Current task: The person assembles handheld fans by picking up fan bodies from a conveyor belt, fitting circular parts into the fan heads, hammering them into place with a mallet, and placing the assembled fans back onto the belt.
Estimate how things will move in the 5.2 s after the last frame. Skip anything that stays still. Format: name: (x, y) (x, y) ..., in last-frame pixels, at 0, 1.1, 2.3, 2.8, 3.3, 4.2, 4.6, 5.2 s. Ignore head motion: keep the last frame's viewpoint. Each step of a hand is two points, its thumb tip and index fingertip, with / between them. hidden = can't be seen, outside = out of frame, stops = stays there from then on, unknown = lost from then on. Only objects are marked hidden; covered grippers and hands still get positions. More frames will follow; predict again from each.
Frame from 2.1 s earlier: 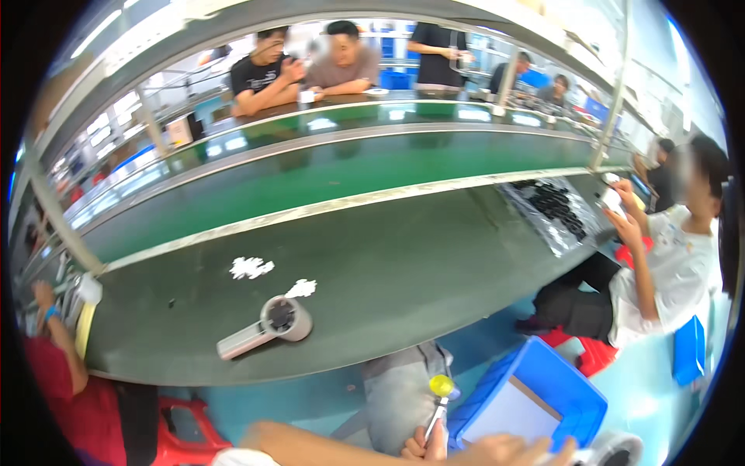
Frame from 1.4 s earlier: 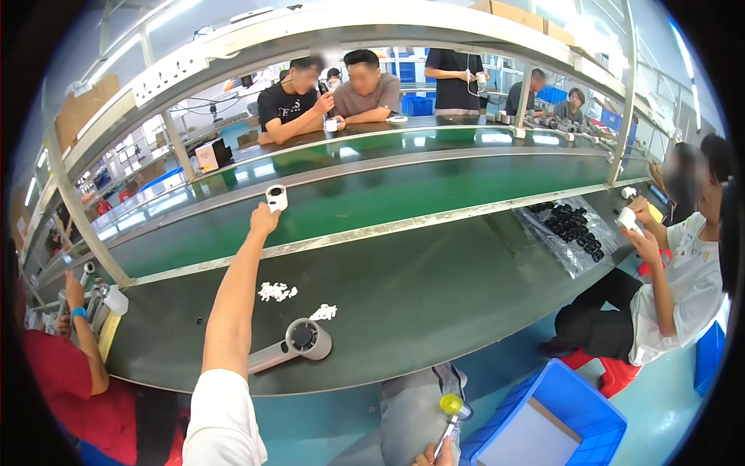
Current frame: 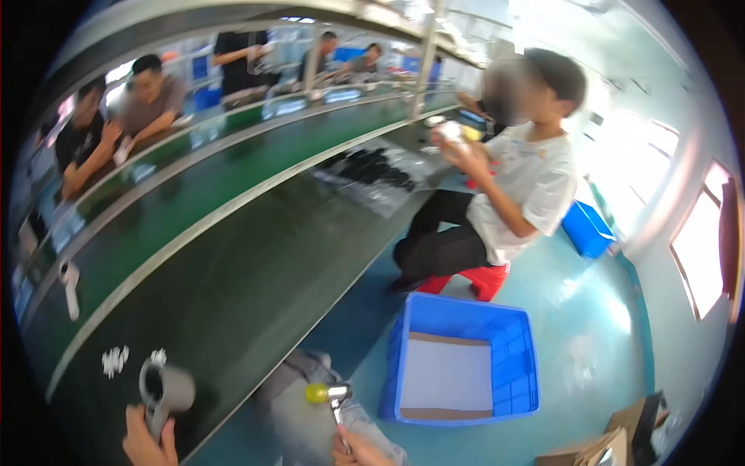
mallet with yellow tip: (334, 402) (374, 249) (348, 257) (356, 261) (380, 244) (385, 253) (355, 266) (352, 285)
gray handheld fan: (162, 396) (290, 318) (281, 320) (285, 319) (284, 314) (290, 308) (286, 314) (283, 313)
left hand: (163, 424)/(149, 409) (279, 350)/(267, 310) (264, 344)/(257, 320) (271, 346)/(256, 316) (250, 322)/(254, 298) (264, 301)/(272, 292) (247, 321)/(258, 299) (247, 320)/(256, 300)
right hand: (340, 428)/(343, 452) (381, 286)/(427, 288) (353, 290)/(378, 270) (365, 290)/(398, 292) (383, 285)/(422, 314) (386, 290)/(434, 301) (359, 303)/(399, 304) (363, 319)/(396, 312)

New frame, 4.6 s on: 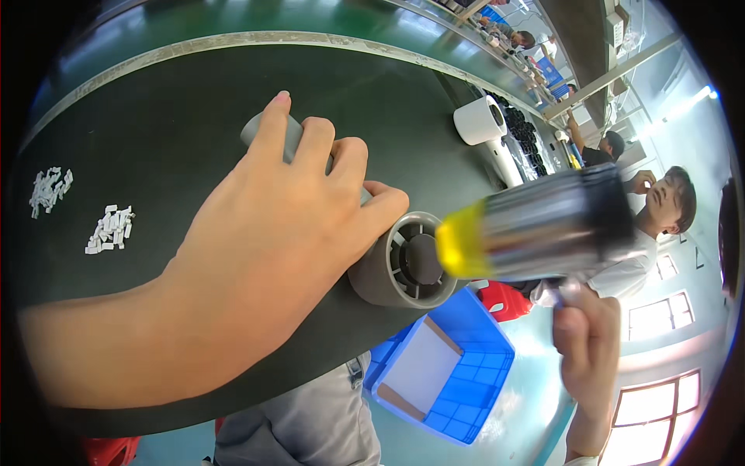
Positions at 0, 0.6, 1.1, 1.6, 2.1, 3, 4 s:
mallet with yellow tip: (547, 245) (512, 261) (561, 222) (542, 228) (565, 245) (490, 344) outside
gray handheld fan: (384, 245) (385, 242) (383, 234) (384, 241) (384, 245) (363, 341) outside
left hand: (298, 217)/(350, 190) (301, 219)/(348, 190) (364, 188)/(398, 197) (370, 197)/(395, 198) (338, 203)/(369, 191) (317, 403)/(242, 339) outside
right hand: (554, 312)/(559, 325) (516, 324)/(548, 333) (574, 277)/(549, 335) (558, 287)/(534, 325) (551, 331)/(556, 329) (491, 388)/(448, 422) (336, 428)/(340, 444)

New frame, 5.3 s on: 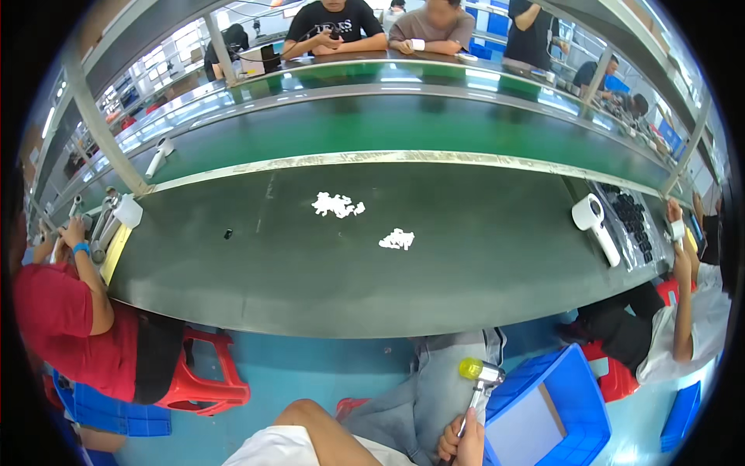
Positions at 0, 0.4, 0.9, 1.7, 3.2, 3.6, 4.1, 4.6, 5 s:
mallet with yellow tip: (481, 383) (480, 381) (482, 381) outside outside (464, 411) (477, 382) stops
gray handheld fan: hidden hidden hidden (522, 374) (509, 382) (489, 354) (367, 119) (313, 90) (314, 110)

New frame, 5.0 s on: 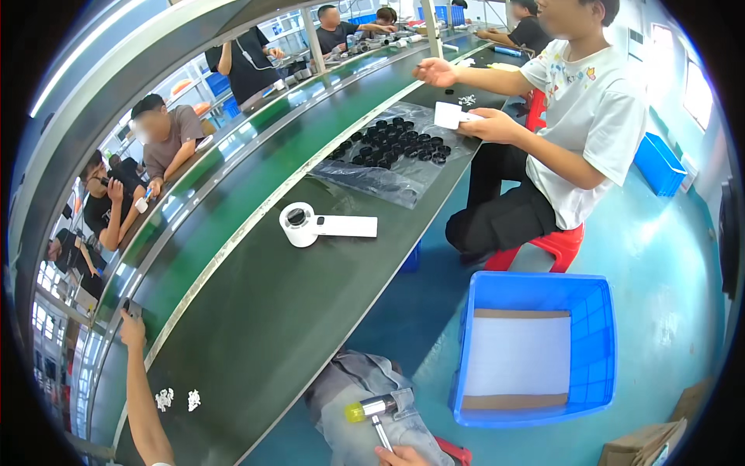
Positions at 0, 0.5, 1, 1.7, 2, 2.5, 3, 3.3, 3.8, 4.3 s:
mallet with yellow tip: (375, 416) (373, 414) (366, 414) (377, 413) (371, 420) (405, 321) (306, 316) (324, 332) (316, 338) (344, 338)
gray handheld fan: (133, 310) (115, 345) stops
white handheld fan: (320, 225) (320, 225) (321, 226) (238, 332) (247, 337) (277, 363) (252, 379) (249, 380) (251, 379) (258, 377)
left hand: (136, 322)/(122, 312) (326, 246)/(321, 228) (349, 212)/(338, 226) (242, 362)/(221, 335) (245, 366)/(229, 340) (256, 370)/(251, 359) (254, 390)/(246, 377) stops
right hand: (381, 450)/outside (385, 447)/(392, 462) (374, 447)/(380, 463) (391, 443)/(398, 457) (387, 445)/(394, 462) (421, 368)/(458, 404) (298, 373)/(368, 382) (313, 378)/(369, 373) (296, 378)/(366, 387) (335, 379)/(390, 390)

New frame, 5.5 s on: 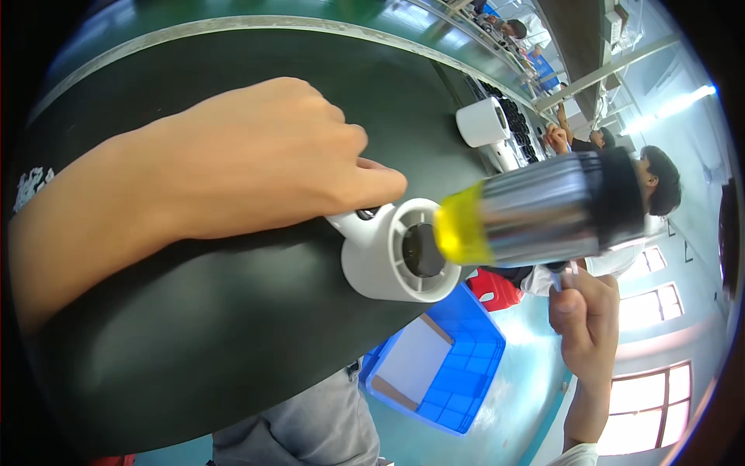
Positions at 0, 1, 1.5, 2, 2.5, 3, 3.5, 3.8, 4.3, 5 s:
mallet with yellow tip: (547, 224) (532, 287) (580, 297) (360, 406) (370, 395) (372, 379) (371, 384) (370, 381) (365, 376) (345, 436)
white handheld fan: (384, 242) (386, 289) (365, 278) outside outside outside outside outside outside (503, 430)
left hand: (320, 184)/(336, 178) (281, 306)/(280, 290) (276, 319)/(268, 299) outside outside outside unknown
right hand: (539, 300)/(551, 309) (532, 353)/(561, 346) (579, 355)/(545, 390) (362, 417)/(351, 447) (373, 412)/(352, 439) (370, 410)/(352, 438) (370, 413)/(357, 444) (367, 408)/(357, 438) (355, 412)/(347, 434) (330, 405)/(320, 406)

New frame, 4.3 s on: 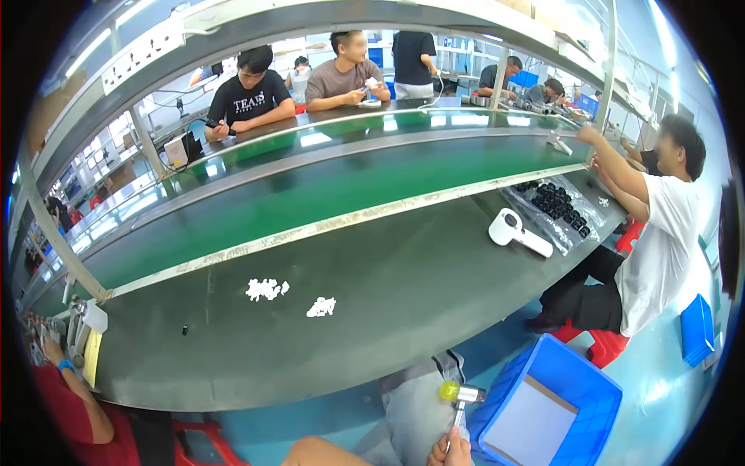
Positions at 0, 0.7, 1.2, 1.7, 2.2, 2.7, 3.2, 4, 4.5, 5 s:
mallet with yellow tip: (461, 404) (444, 455) outside (457, 405) (459, 404) (446, 402) (456, 403) (455, 400) (449, 398) (459, 400)
white handheld fan: (588, 415) (502, 380) (489, 389) (468, 388) (446, 385) (422, 382) (290, 183) (248, 196) (280, 198) (280, 198)
white handheld fan: (517, 233) (517, 233) (517, 233) (517, 233) (517, 233) (517, 233) (517, 233) (517, 233) (517, 233) (491, 227)
left hand: outside (510, 418)/(501, 399) (499, 423)/(493, 396) unknown
right hand: (453, 433)/(445, 448) (439, 439)/(431, 443) (441, 434)/(433, 454) stops

